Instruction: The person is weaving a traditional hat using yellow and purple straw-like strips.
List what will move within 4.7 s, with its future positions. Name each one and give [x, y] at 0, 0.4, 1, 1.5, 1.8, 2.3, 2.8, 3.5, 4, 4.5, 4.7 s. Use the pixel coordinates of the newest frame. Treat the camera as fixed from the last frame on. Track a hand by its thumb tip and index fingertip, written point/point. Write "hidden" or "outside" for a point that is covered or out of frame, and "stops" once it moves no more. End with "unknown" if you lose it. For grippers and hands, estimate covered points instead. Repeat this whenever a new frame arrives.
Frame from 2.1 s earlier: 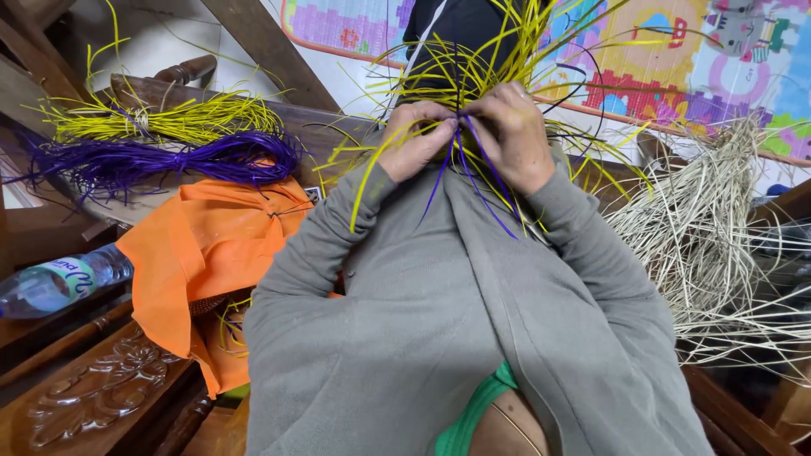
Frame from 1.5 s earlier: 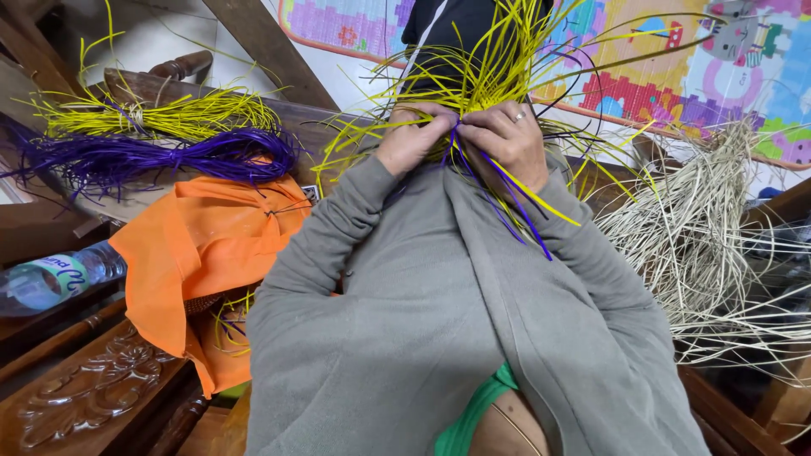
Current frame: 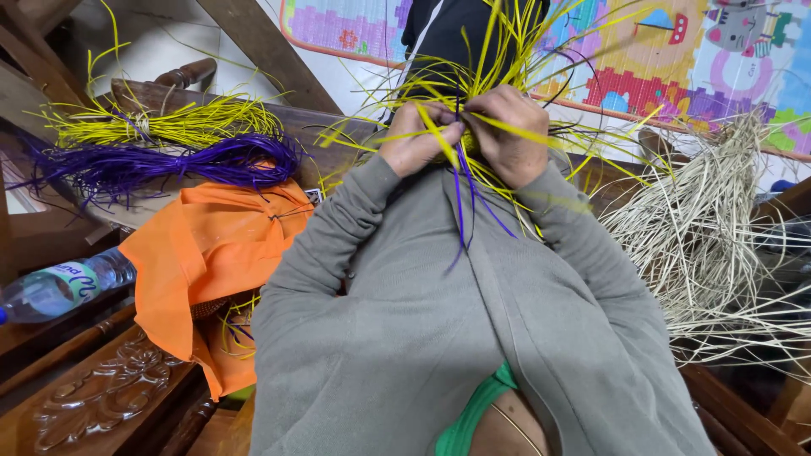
right hand: [470, 115]/[474, 109] [476, 122]/[479, 113] [475, 131]/[471, 116] [477, 134]/[475, 121] [497, 132]/[504, 124] [427, 170]/[418, 158] [429, 184]/[419, 174] [462, 132]/[463, 118] [468, 119]/[470, 112] [469, 136]/[466, 125] [467, 115]/[470, 108]

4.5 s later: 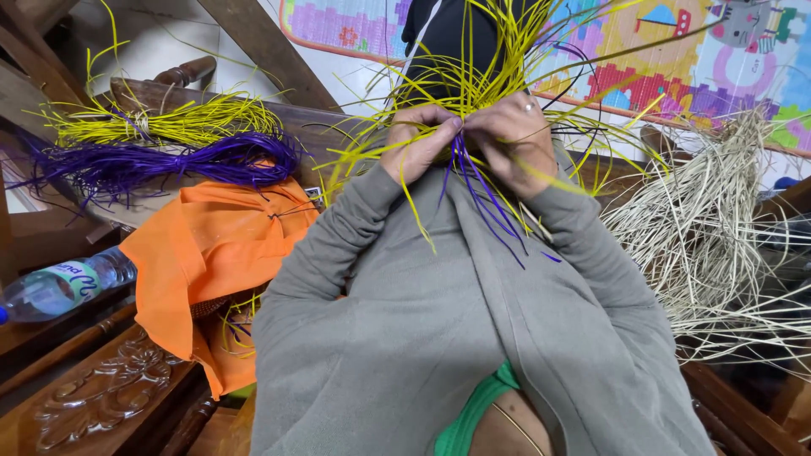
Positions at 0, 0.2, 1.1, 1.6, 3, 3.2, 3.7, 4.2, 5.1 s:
partly woven yellow and purple straw hat: [475, 122] [479, 122] [480, 121] [481, 119] [467, 108] stops
left hand: [457, 125]/[461, 129] [463, 132]/[461, 133] [465, 124]/[464, 123] [465, 128]/[459, 125] [380, 73]/[394, 79] [191, 35]/[188, 30] [414, 120]/[399, 96] [419, 114]/[410, 97] [428, 112]/[427, 106]
right hand: [470, 136]/[468, 125] [468, 115]/[471, 108] [481, 141]/[476, 131] [484, 119]/[484, 107] [437, 181]/[459, 168] stops

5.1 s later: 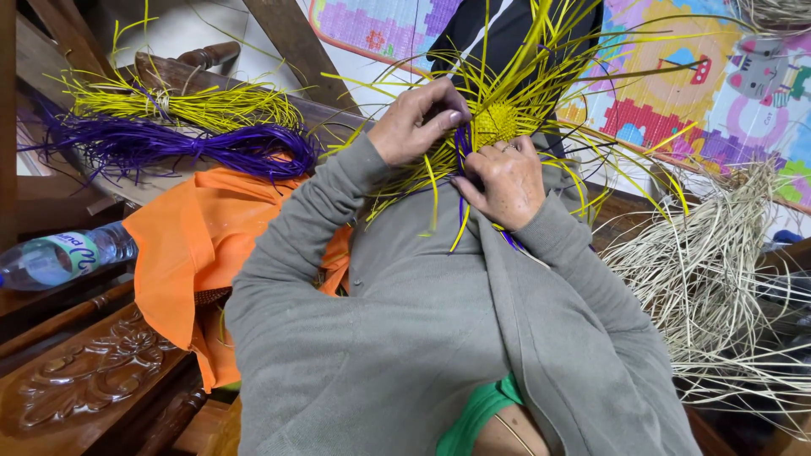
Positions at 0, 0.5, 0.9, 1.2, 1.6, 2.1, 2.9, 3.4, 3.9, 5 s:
partly woven yellow and purple straw hat: [493, 124] [494, 123] [498, 121] [499, 116] [507, 111] [512, 110] [511, 107] [507, 99] [558, 36] [510, 49]
left hand: [456, 118]/[455, 113] [331, 46]/[328, 48] [121, 75]/[81, 37] [442, 190]/[438, 174] [450, 142]/[447, 130] [456, 127]/[453, 125] [452, 113]/[452, 113] [469, 128]/[473, 119] [518, 84]/[516, 62] [494, 40]/[513, 24]
right hand: [456, 183]/[474, 177] [459, 183]/[475, 176] [462, 182]/[483, 176] [463, 179]/[496, 154] [494, 174]/[497, 128] [479, 163]/[515, 100] [544, 143]/[542, 77] [526, 141]/[533, 120] [592, 113]/[595, 95] [496, 276]/[495, 256]

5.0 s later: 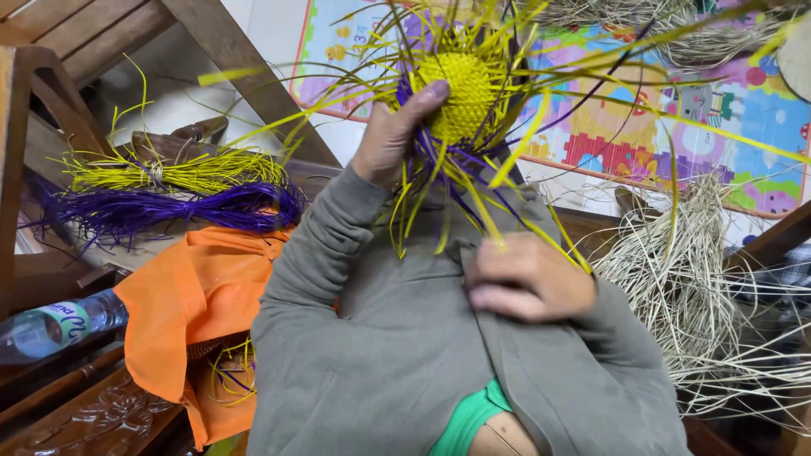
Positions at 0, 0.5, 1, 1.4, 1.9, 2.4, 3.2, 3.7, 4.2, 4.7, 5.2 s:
partly woven yellow and purple straw hat: [456, 96] [452, 166] [459, 147] [432, 99] [412, 116] [458, 137] [442, 141] [436, 141] [436, 148] [439, 149] [452, 125]
left hand: [440, 91]/[456, 76] [447, 156]/[454, 132] [446, 144]/[442, 137] [419, 95]/[428, 93] [399, 113]/[408, 116] [449, 132]/[437, 121] [422, 128]/[417, 151] [351, 143]/[362, 150] [161, 269]/[149, 226] [407, 139]/[400, 136] [432, 113]/[414, 135]
right hand: [473, 296]/[471, 278] [480, 192]/[470, 176] [697, 259]/[662, 239] [539, 199]/[524, 196] [457, 159]/[443, 138] [803, 259]/[756, 219] [445, 201]/[434, 159] [458, 199]/[440, 162] [446, 207]/[430, 180] [455, 197]/[434, 180] [456, 188]/[455, 138]

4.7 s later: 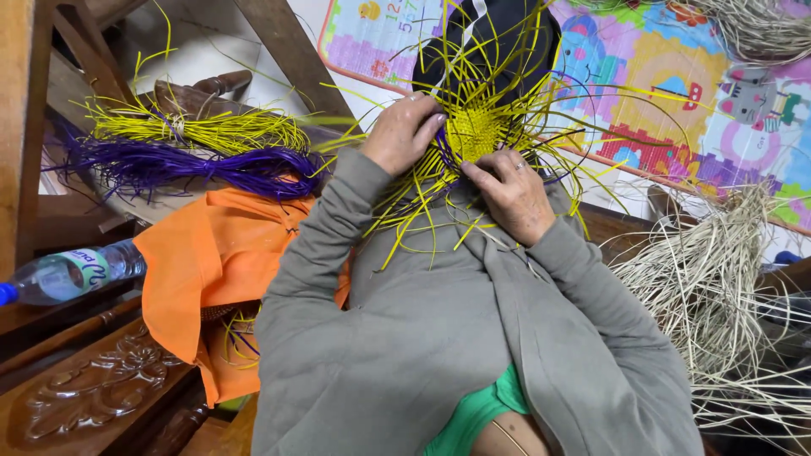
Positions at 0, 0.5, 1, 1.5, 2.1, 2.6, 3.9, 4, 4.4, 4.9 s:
partly woven yellow and purple straw hat: [473, 133] [490, 108] [506, 74] [523, 90] [500, 141] [493, 142] [517, 149] [519, 152] [527, 158] [527, 144]
left hand: [439, 119]/[433, 115] [469, 93]/[446, 115] [497, 55]/[479, 76] [484, 79]/[455, 106] [474, 148]/[461, 153] [464, 148]/[468, 151] [495, 147]/[488, 147] [497, 149]/[488, 149] [508, 156]/[501, 154] [501, 150]/[499, 144]
right hand: [483, 185]/[465, 166] [488, 175]/[493, 122] [444, 124]/[495, 58] [589, 166]/[569, 137] [513, 185]/[512, 152] [495, 173]/[494, 161] [502, 178]/[507, 171] [504, 180]/[509, 174] [504, 187]/[512, 171] [510, 186]/[518, 170]

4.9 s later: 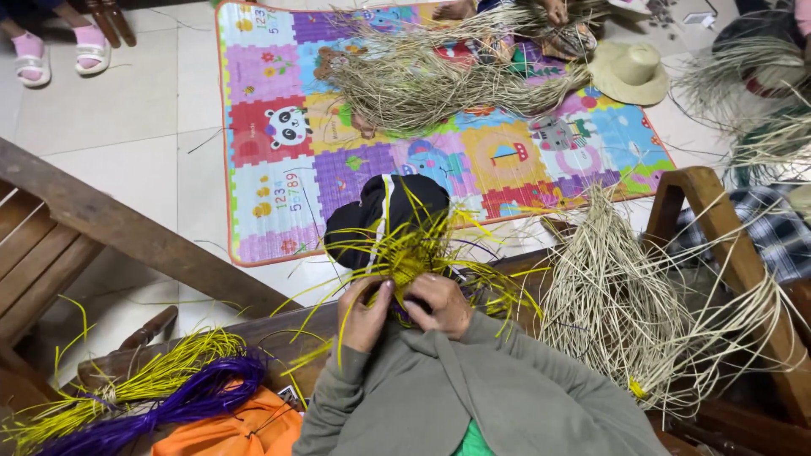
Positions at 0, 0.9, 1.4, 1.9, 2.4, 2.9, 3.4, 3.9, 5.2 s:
partly woven yellow and purple straw hat: [405, 270] [409, 272] [411, 272] [434, 273] [453, 275] stops
left hand: [388, 284]/[385, 278] [328, 300]/[324, 294] [385, 280]/[383, 278] [409, 276]/[409, 277] [432, 273]/[429, 271] stops
right hand: [410, 307]/[408, 293] [400, 307]/[414, 293] [402, 308]/[417, 295] [427, 297]/[430, 294] [439, 294]/[446, 296] stops

